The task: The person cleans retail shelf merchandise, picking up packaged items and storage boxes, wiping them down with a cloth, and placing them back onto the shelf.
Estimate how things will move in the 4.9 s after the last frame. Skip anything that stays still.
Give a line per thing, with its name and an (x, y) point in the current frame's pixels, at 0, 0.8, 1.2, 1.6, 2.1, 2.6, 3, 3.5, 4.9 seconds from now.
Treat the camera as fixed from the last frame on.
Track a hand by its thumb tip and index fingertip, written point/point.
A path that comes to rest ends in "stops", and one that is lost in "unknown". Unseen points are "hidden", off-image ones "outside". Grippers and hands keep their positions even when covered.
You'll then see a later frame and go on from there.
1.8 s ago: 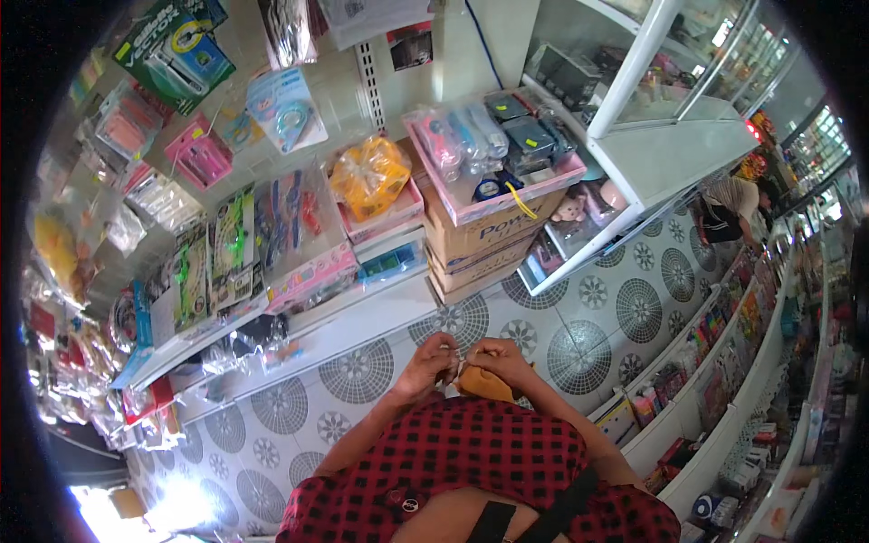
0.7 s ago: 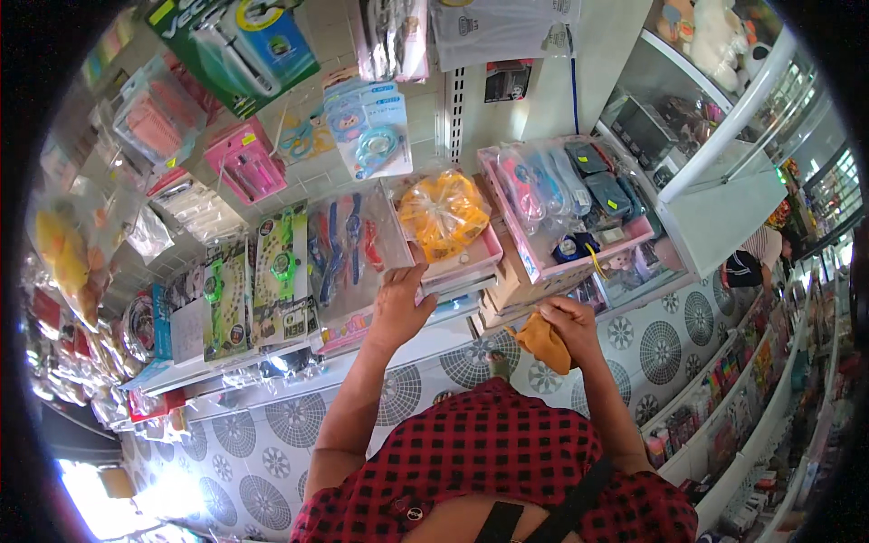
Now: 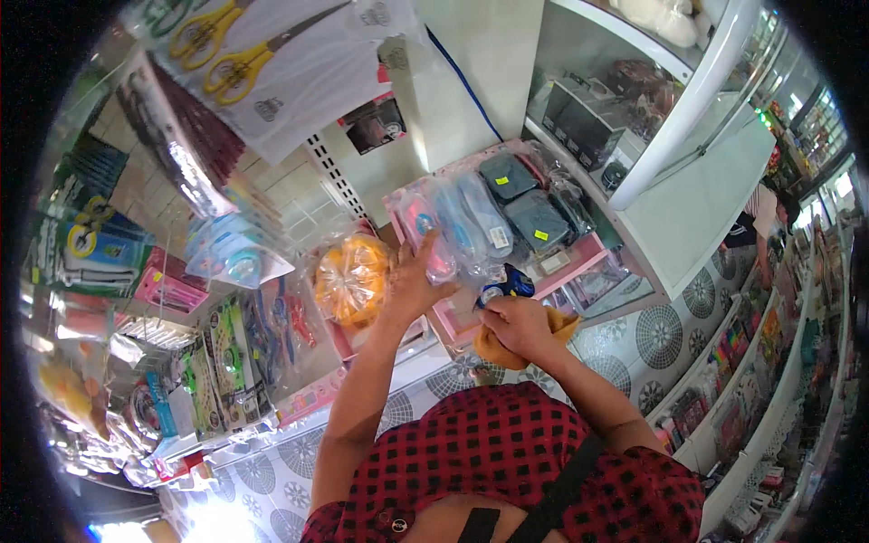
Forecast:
orange cleaning cloth: (500, 353) (503, 349) (503, 348) (506, 343) (513, 338) (469, 388) (440, 371) (401, 333) (361, 410)
pink watch in clear oblong case: (426, 236) (403, 222) (401, 233) (393, 295) (395, 355) (412, 366) (402, 357) (386, 352) (305, 389)
left hand: (453, 284)/(432, 231) (376, 253)/(398, 229) (376, 258)/(401, 249) (381, 349)/(405, 307) (391, 380)/(407, 338) (408, 390)/(426, 347) (388, 367)/(402, 324) (344, 322)/(374, 300) (260, 403)/(271, 380)
right hand: (486, 313)/(496, 316) (486, 315)/(491, 316) (485, 313)/(485, 311) (486, 307)/(487, 305) (486, 305)/(496, 303) (437, 359)/(430, 319) (417, 330)/(419, 321) (402, 290)/(402, 272) (331, 394)/(319, 358)

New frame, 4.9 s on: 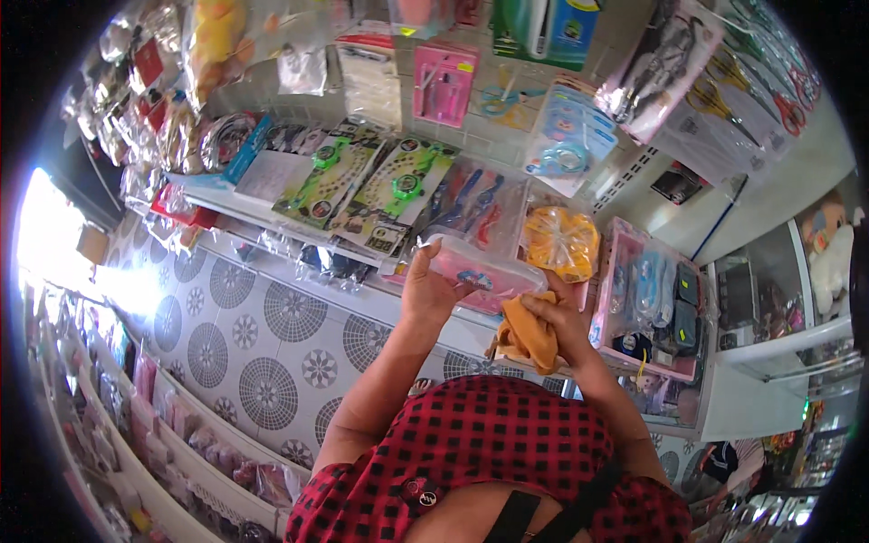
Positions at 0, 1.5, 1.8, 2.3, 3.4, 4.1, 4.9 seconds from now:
orange cleaning cloth: (527, 334) (388, 263) (405, 279) (369, 371) (598, 337) (599, 340) (599, 358)
pink watch in clear oblong case: (482, 276) (348, 302) (354, 295) (333, 280) (362, 200) stops
left hand: (423, 245)/(443, 239) (320, 321)/(347, 314) (323, 320)/(351, 312) (339, 312)/(324, 300) (328, 214)/(351, 216) (342, 265)/(332, 251) (553, 254)/(556, 227)
right hand: (525, 301)/(529, 267) (385, 273)/(381, 249) (417, 229)/(403, 228) (375, 354)/(361, 340) (634, 330)/(628, 312) (629, 329)/(623, 316) (605, 346)/(605, 331)

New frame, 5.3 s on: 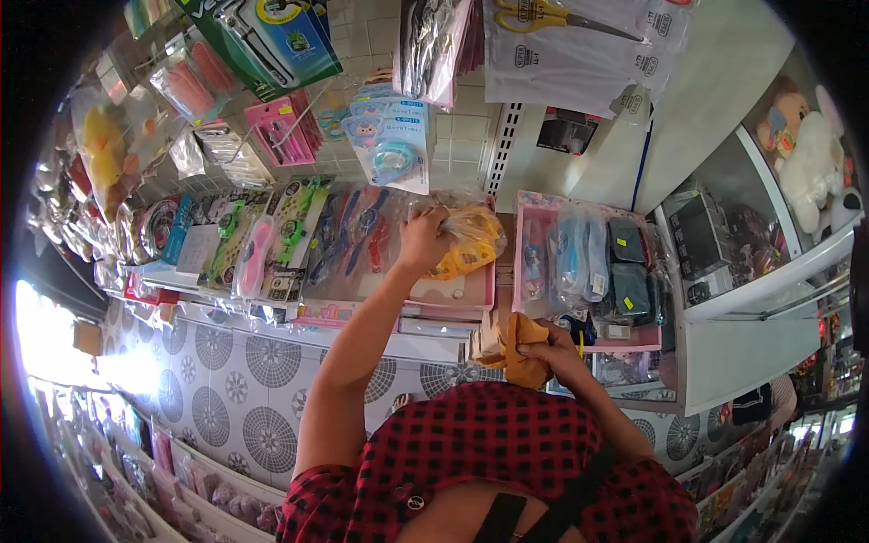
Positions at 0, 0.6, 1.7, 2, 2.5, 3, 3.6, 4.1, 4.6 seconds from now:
orange cleaning cloth: (524, 350) (519, 344) (400, 320) (365, 312) (314, 364) (366, 315) (396, 285) (389, 314) (378, 352)
clear bag of yellow items: (466, 239) (400, 273) (310, 335) (320, 344) (304, 362) (296, 316) (355, 297) (347, 298) (309, 273)
left hand: (447, 237)/(445, 216) (348, 263)/(380, 240) (296, 343)/(295, 301) (291, 330)/(313, 297) (299, 330)/(312, 302) (254, 309)/(272, 282) (305, 291)/(316, 275) (322, 301)/(332, 275) (292, 278)/(291, 255)
right hand: (521, 347)/(520, 326) (518, 334)/(519, 313) (408, 324)/(389, 300) (363, 296)/(351, 264) (331, 383)/(308, 340) (356, 325)/(348, 282) (370, 282)/(371, 239) (351, 282)/(356, 249) (374, 362)/(351, 314)

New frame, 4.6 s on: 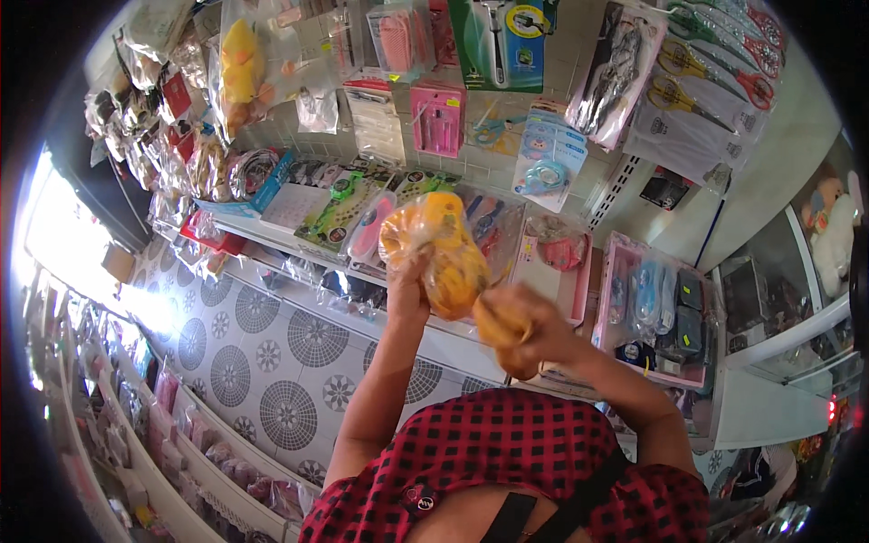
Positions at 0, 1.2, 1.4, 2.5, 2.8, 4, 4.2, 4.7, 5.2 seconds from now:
orange cleaning cloth: (505, 330) (543, 315) (563, 342) (680, 344) (684, 341) (665, 307) stops
clear bag of yellow items: (436, 251) (488, 294) (500, 301) (649, 289) (663, 288) (675, 283) stops
left hand: (424, 250)/(420, 231) (470, 285)/(488, 276) (476, 281)/(500, 273) (630, 270)/(635, 271) (648, 286)/(648, 281) (571, 245)/(535, 215) (556, 229)/(537, 219) (541, 221)/(544, 219) (538, 227)/(532, 207)
right hand: (497, 339)/(490, 291) (526, 322)/(520, 279) (550, 348)/(534, 316) (684, 325)/(683, 304) (707, 309)/(713, 301) (657, 323)/(677, 298) stops

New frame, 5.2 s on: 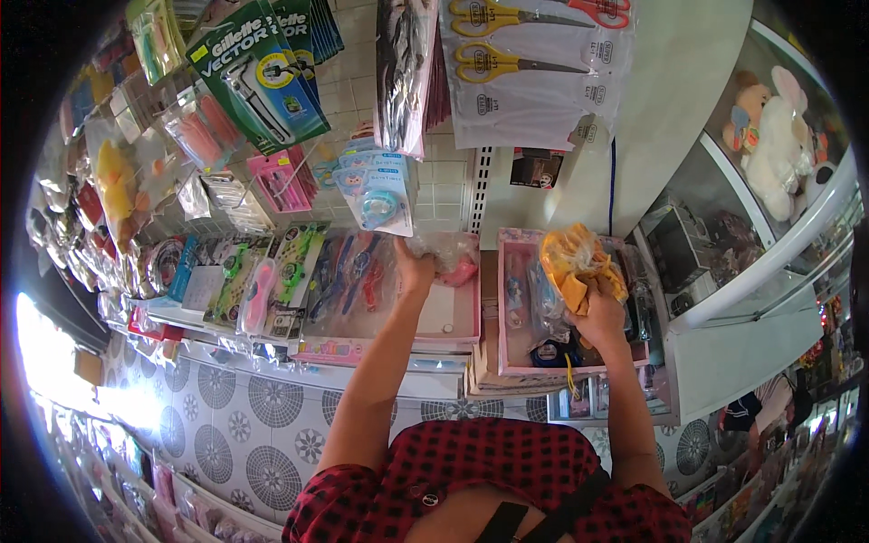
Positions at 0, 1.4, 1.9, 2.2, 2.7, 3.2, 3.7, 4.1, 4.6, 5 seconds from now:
orange cleaning cloth: (577, 293) (579, 294) (544, 290) (437, 301) (387, 355) (336, 353) (297, 421) (240, 371) (300, 364) (279, 391)
clear bag of pink items: (452, 262) (459, 256) (423, 292) (375, 305) (313, 350) (261, 372) (243, 382) (264, 404) (255, 387) (256, 390)
left hand: (426, 247)/(414, 228) (418, 251)/(429, 245) (379, 298)/(401, 280) (355, 318)/(377, 297) (327, 348)/(343, 323) (283, 365)/(294, 344) (243, 374)/(257, 356) (245, 373)/(265, 352) (246, 374)/(261, 358) (249, 384)/(254, 367)
right hand: (572, 310)/(590, 282) (569, 318)/(588, 280) (518, 312)/(542, 267) (411, 332)/(428, 279) (367, 337)/(368, 289) (331, 366)/(309, 332) (317, 431)/(287, 417) (256, 392)/(241, 363) (294, 364)/(284, 344) (287, 410)/(272, 374)

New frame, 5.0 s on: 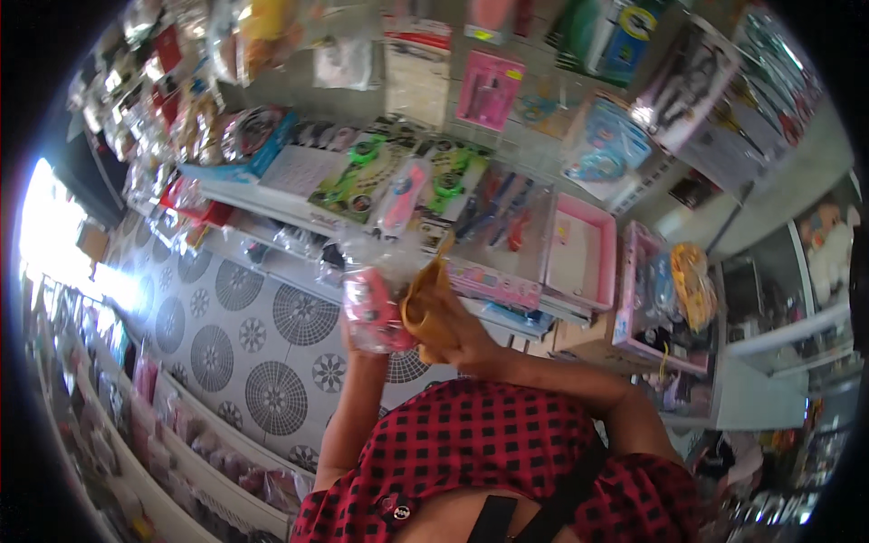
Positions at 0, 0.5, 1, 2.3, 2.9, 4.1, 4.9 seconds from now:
orange cleaning cloth: (428, 310) (397, 284) (419, 290) (521, 297) (626, 308) (670, 312) (666, 313)
clear bag of pink items: (376, 301) (382, 287) (389, 270) (512, 321) (582, 260) (662, 272) (662, 272)
small metal ring: (581, 292) (581, 292) (581, 292) (581, 292) hidden hidden (586, 276)
left hand: (353, 293)/(369, 274) (377, 298)/(399, 279) (363, 281)/(393, 269) (465, 312)/(458, 293) (552, 235)/(558, 236) (574, 291)/(574, 284) (578, 277)/(578, 278)
right hand: (428, 334)/(427, 288) (404, 334)/(396, 291) (420, 342)/(404, 306) (510, 328)/(490, 311) (638, 292)/(616, 283) (679, 299)/(668, 294) (670, 300)/(662, 296)

